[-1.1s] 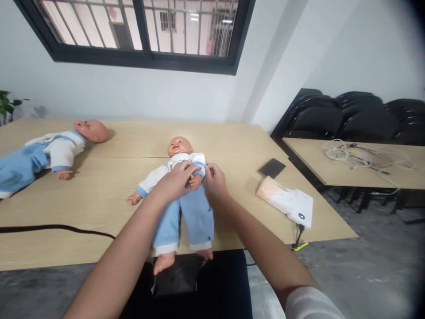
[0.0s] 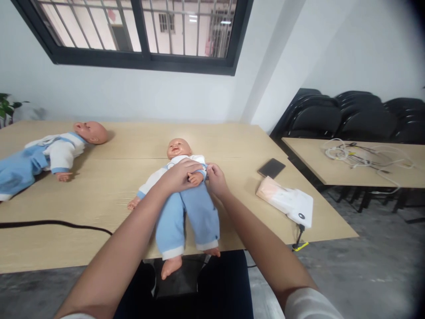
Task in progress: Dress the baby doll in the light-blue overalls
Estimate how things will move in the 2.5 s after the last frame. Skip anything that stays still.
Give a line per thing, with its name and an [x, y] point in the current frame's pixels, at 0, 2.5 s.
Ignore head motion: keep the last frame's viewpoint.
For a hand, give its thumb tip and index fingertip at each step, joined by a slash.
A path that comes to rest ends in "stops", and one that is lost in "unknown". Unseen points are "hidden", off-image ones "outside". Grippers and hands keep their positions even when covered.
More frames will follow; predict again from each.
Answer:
baby doll in light-blue overalls: [187, 193] [189, 201]
left hand: [198, 181]/[205, 171] [194, 174]/[194, 168]

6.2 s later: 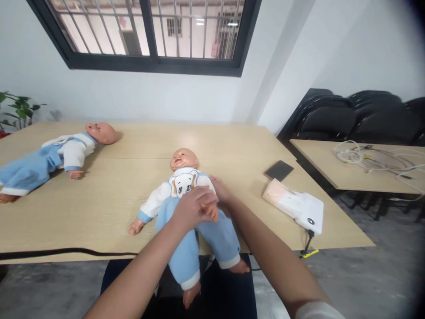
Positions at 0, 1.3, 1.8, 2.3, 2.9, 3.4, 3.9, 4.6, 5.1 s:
left hand: [212, 205]/[217, 202] [222, 208]/[228, 198] [221, 207]/[225, 200] [216, 215]/[212, 182] [183, 231]/[178, 204] [178, 218]/[181, 195] [173, 216]/[176, 194] [172, 209]/[172, 191] [202, 228]/[186, 201]
right hand: [202, 173]/[205, 182] [210, 195]/[206, 194] unknown

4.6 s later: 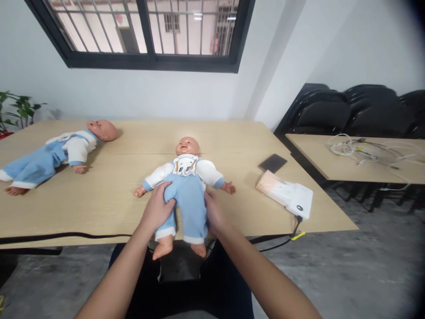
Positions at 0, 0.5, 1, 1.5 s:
left hand: [171, 198]/[171, 182] [199, 213]/[184, 190] [179, 208]/[173, 196] [166, 202]/[168, 195]

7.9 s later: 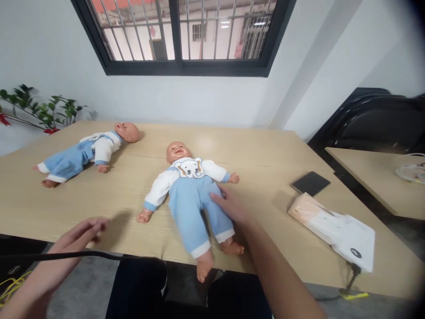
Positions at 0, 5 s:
baby doll in light-blue overalls: [193, 189] [280, 146]
baby doll in light-blue overalls: [86, 151] [168, 188]
left hand: [111, 214]/[114, 211] [159, 185]/[155, 183]
right hand: [210, 192]/[210, 184] [202, 193]/[201, 199]

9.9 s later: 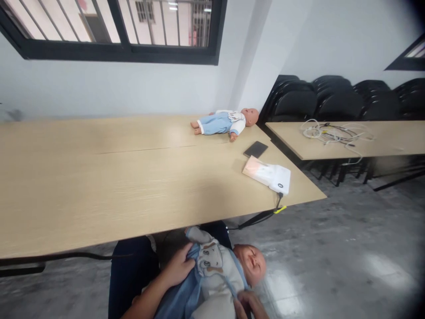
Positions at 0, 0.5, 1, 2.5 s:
baby doll in light-blue overalls: [196, 282] [205, 273] [208, 265] [209, 271]
left hand: [193, 260]/[200, 246] [207, 273]/[208, 256] [210, 260]/[211, 249] [212, 266]/[211, 250]

